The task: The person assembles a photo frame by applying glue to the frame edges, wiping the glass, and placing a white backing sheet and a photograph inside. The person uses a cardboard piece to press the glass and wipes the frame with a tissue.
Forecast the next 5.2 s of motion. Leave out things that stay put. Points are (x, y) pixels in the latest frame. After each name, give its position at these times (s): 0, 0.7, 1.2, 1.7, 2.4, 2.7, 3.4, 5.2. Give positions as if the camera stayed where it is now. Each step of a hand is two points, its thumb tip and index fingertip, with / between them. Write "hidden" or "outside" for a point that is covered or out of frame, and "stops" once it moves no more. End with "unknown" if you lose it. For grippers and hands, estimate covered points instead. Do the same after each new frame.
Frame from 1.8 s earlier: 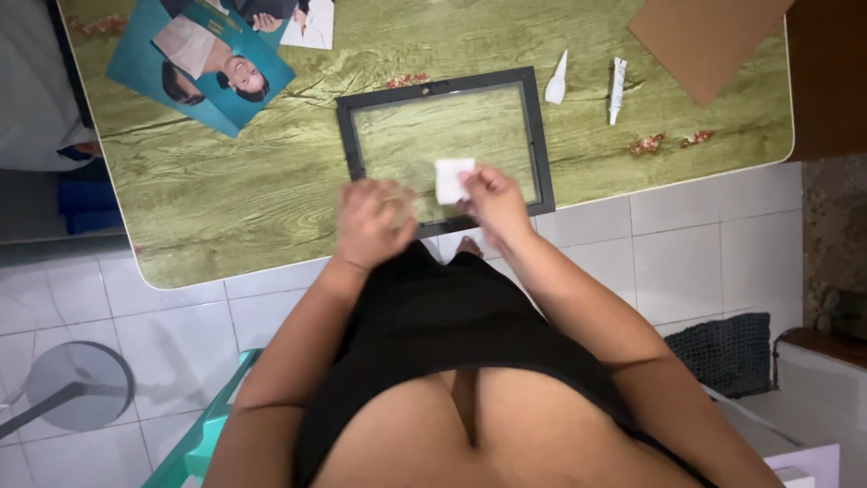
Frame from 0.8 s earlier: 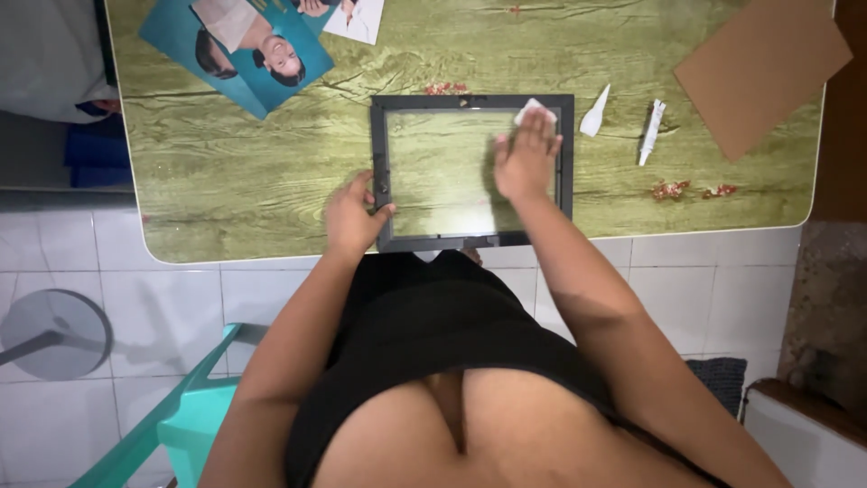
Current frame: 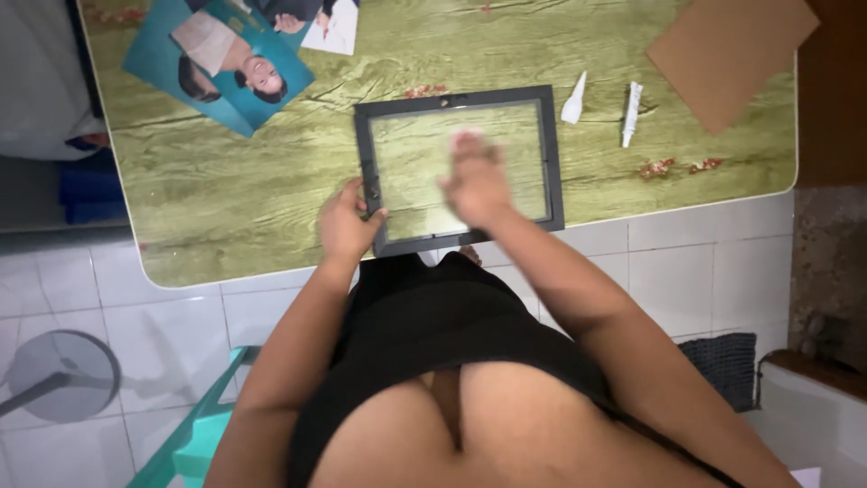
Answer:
white tissue: (466, 144) (405, 201) (451, 160) (535, 165) (424, 226) (402, 234) (465, 222) (461, 206)
right hand: (439, 179)/(454, 144) (401, 244)/(398, 201) (428, 204)/(442, 170) (506, 199)/(527, 162) (432, 253)/(413, 238) (410, 258)/(395, 240) (467, 244)/(449, 226) (474, 216)/(458, 206)

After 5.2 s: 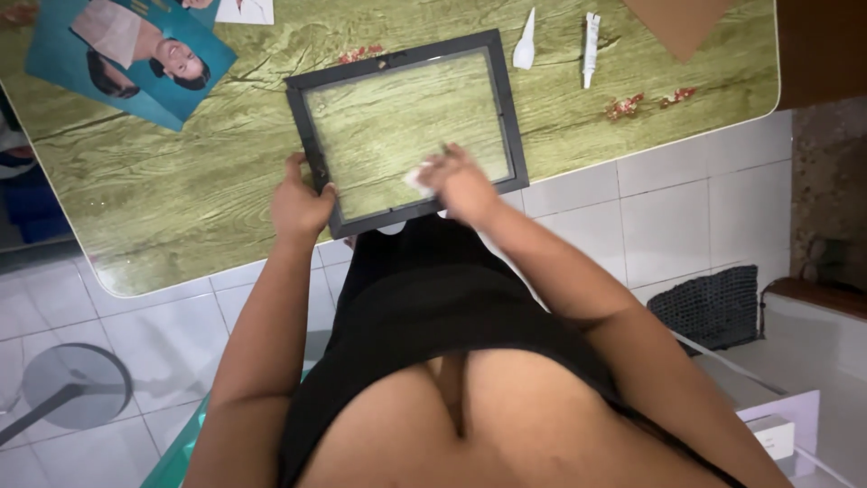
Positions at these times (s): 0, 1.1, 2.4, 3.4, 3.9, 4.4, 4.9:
white tissue: (420, 178) (468, 190) (565, 113) stops
left hand: (331, 187)/(305, 158) (331, 188)/(305, 159) (325, 194)/(307, 162) (245, 200)/(245, 197) (258, 175)/(256, 165) (266, 287)/(301, 266) (275, 261)/(270, 237)
right hand: (435, 187)/(417, 178) (465, 195)/(463, 187) (519, 145)/(532, 129) outside (459, 176)/(434, 176) (394, 251)/(407, 254) (365, 267)/(340, 240)

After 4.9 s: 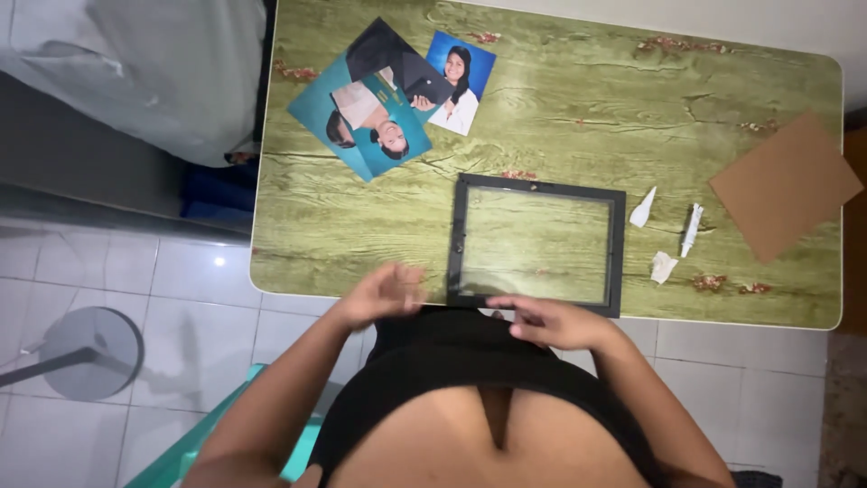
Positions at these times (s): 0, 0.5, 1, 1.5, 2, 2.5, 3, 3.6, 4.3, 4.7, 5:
large teal portrait photo of woman in black: (352, 95) (352, 95) (361, 89) (326, 56) (328, 136) (351, 165) stops
small teal portrait photo: (379, 122) (379, 122) (379, 122) (400, 119) (440, 156) stops
left hand: (411, 300)/(411, 279) (347, 127)/(296, 95) (325, 132)/(288, 103) (258, 71)/(259, 64) (285, 202)/(262, 202) (354, 263)/(339, 262) (467, 312)/(469, 304) (462, 295)/(462, 286) (452, 287)/(440, 276) (456, 278)/(449, 262) (449, 267)/(435, 254)
right hand: (513, 331)/(490, 303) (475, 322)/(464, 308) (489, 322)/(483, 309) (499, 335)/(486, 323) (517, 347)/(502, 333) (578, 300)/(567, 281) (552, 198)/(566, 181) (502, 263)/(489, 257) (622, 247)/(631, 241) (626, 259)/(628, 249) (681, 248)/(695, 238)

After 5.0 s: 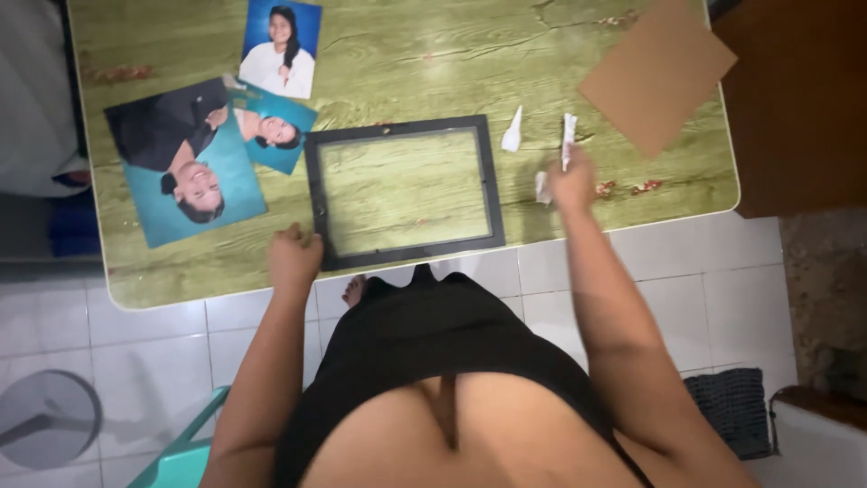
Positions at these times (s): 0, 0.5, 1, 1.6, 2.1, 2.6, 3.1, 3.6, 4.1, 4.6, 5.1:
brown cardboard backing sheet: (657, 75) (657, 75) (667, 75) (657, 80) (736, 53) (579, 83) (454, 173) (453, 136) (432, 90) (508, 129) (489, 169)
left hand: (317, 237)/(303, 228) (336, 218)/(321, 201) (376, 201)/(363, 183) (472, 194)/(471, 178) (525, 187)/(527, 174) (483, 138)/(485, 125) (353, 172)/(343, 153) (318, 234)/(304, 216) (331, 258)/(318, 221) stops
right hand: (553, 161)/(566, 148) (632, 141)/(644, 128) (669, 127)/(697, 140) (696, 81)/(728, 86) (758, 74)/(786, 67) (682, 116)/(696, 99) (534, 221)/(567, 223) (487, 190)/(504, 176) (477, 176)/(463, 148) (543, 165)/(547, 137) (544, 199)/(545, 172)

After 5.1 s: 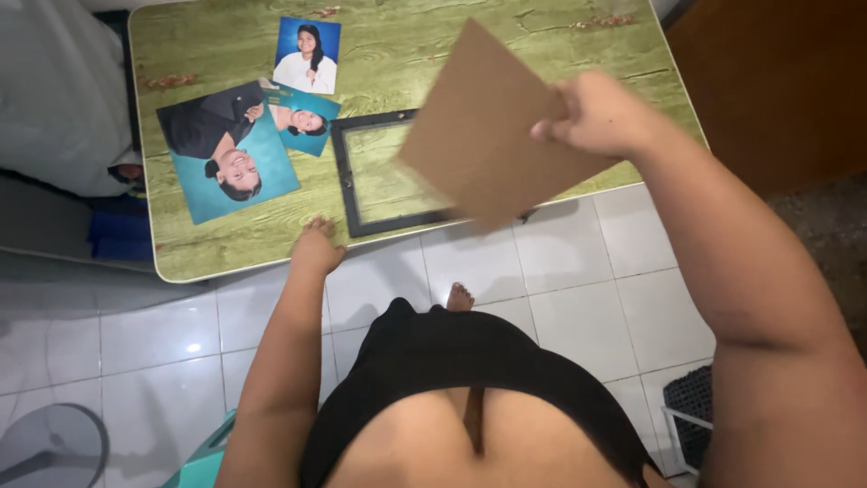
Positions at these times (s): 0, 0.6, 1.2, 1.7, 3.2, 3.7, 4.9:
brown cardboard backing sheet: (490, 129) (377, 117) (377, 78) (439, 14) outside outside (469, 70)
left hand: (345, 246)/(332, 217) (351, 247)/(333, 217) (346, 245)/(335, 219) (339, 240)/(329, 224) (330, 217)/(322, 227) (341, 148)/(328, 113) (342, 155)/(342, 126)
right hand: (543, 122)/(541, 107) (419, 93)/(417, 79) (424, 50)/(423, 31) (474, 9)/outside (424, 3)/outside outside (508, 100)/(506, 106)

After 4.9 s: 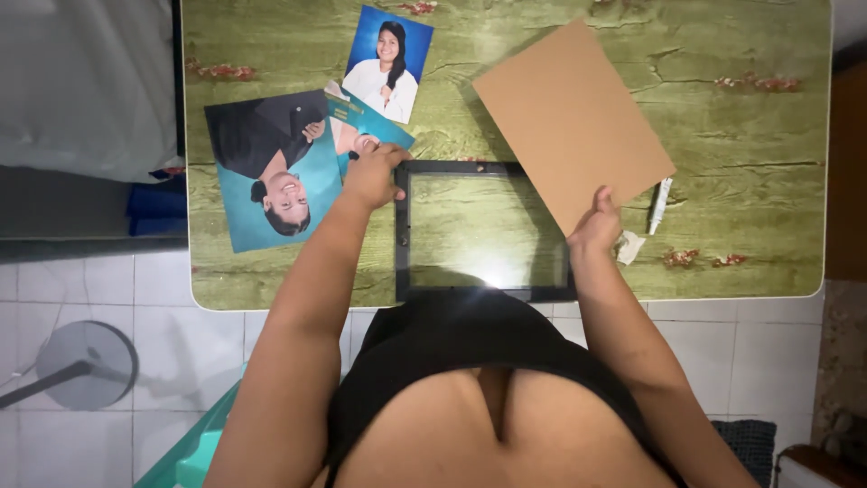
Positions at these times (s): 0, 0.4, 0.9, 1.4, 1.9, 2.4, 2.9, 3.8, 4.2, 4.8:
brown cardboard backing sheet: (574, 125) (611, 101) (566, 144) (524, 137) (505, 137) (509, 112) (518, 120) (500, 177) (542, 115) (552, 154)
left hand: (403, 197)/(410, 162) (402, 195)/(409, 161) (401, 193)/(406, 154) (400, 191)/(403, 155) (399, 190)/(403, 153) (398, 187)/(401, 153) (398, 187)/(401, 154) (400, 186)/(400, 143) stops
right hand: (611, 179)/(605, 177) (644, 158)/(656, 154) (609, 206)/(623, 186) (566, 216)/(589, 216) (546, 202)/(580, 210) (551, 172)/(571, 182) (553, 205)/(578, 210) (583, 190)/(586, 171) (584, 179)/(589, 171) (603, 202)/(610, 206)

